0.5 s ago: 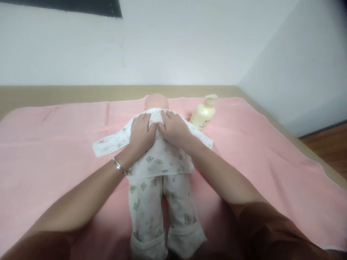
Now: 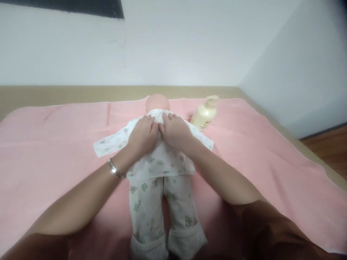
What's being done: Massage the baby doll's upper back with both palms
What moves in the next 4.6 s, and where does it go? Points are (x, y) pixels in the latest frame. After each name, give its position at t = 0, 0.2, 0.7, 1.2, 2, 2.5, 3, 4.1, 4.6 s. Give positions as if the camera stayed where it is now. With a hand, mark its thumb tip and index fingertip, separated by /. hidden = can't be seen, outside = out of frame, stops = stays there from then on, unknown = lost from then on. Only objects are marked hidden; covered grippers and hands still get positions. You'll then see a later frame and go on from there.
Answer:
left hand: (154, 123)/(157, 129) (150, 117)/(151, 127) (155, 127)/(159, 126) (153, 121)/(154, 118) (151, 122)/(153, 124) (155, 127)/(155, 120) (153, 120)/(155, 120) (150, 122)/(153, 117) (149, 122)/(153, 117)
right hand: (161, 123)/(163, 119) (157, 129)/(159, 120) (161, 120)/(163, 112) (160, 124)/(159, 122) (159, 130)/(157, 121) (161, 119)/(161, 115) (159, 126)/(158, 117) (159, 125)/(157, 108) (163, 123)/(160, 108)

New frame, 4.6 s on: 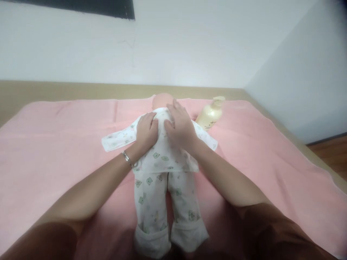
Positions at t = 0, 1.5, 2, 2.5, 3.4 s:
left hand: (155, 120)/(159, 116) (155, 120)/(158, 118) (195, 136)/(189, 125) unknown
right hand: (169, 121)/(167, 107) (164, 139)/(156, 123) (237, 75)/(232, 57) (224, 76)/(225, 58) (198, 91)/(198, 93)

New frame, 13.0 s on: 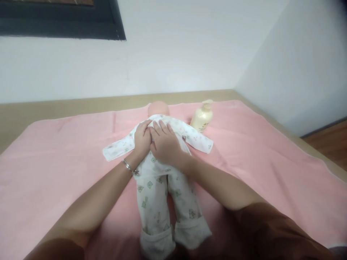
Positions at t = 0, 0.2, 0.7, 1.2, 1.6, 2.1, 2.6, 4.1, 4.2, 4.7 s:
left hand: (148, 129)/(153, 122) (148, 129)/(153, 122) (149, 129)/(153, 122) (149, 129)/(153, 122) (149, 129)/(154, 122) (150, 129)/(154, 121) (150, 128)/(152, 121) (155, 128)/(156, 124) stops
right hand: (153, 141)/(150, 127) (153, 142)/(150, 128) (162, 126)/(165, 117) (158, 138)/(153, 129) (159, 138)/(163, 124) (162, 130)/(163, 118) (162, 130)/(164, 119) (162, 135)/(164, 130) (162, 135)/(163, 131) (162, 129)/(169, 120)

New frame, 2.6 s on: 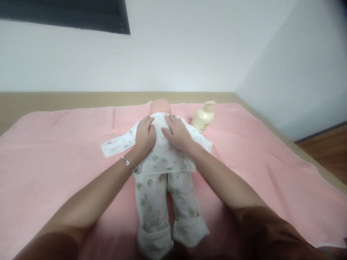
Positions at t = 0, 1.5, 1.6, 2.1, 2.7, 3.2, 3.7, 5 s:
left hand: (152, 126)/(154, 118) (156, 126)/(158, 122) (157, 126)/(159, 122) (157, 127)/(157, 120) (155, 126)/(158, 120) (159, 129)/(156, 122) (157, 127)/(158, 126) (156, 125)/(156, 123)
right hand: (163, 128)/(165, 117) (164, 133)/(165, 128) (164, 133)/(164, 129) (164, 127)/(170, 118) (164, 129)/(168, 129) (165, 125)/(171, 118) (165, 128)/(169, 119) (164, 126)/(164, 117)

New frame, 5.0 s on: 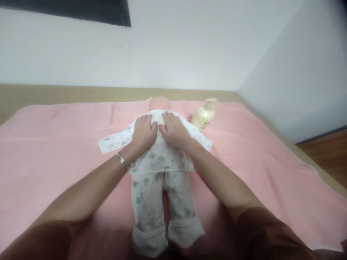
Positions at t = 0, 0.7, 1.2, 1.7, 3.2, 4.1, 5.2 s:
left hand: (154, 122)/(155, 120) (153, 119)/(155, 125) (160, 128)/(162, 122) (154, 121)/(158, 120) (156, 123)/(157, 120) (154, 123)/(157, 122) (155, 123)/(152, 115)
right hand: (162, 124)/(163, 115) (159, 130)/(157, 120) (165, 121)/(164, 117) (159, 131)/(158, 120) (162, 127)/(164, 117) (163, 124)/(164, 118) (163, 123)/(160, 112)

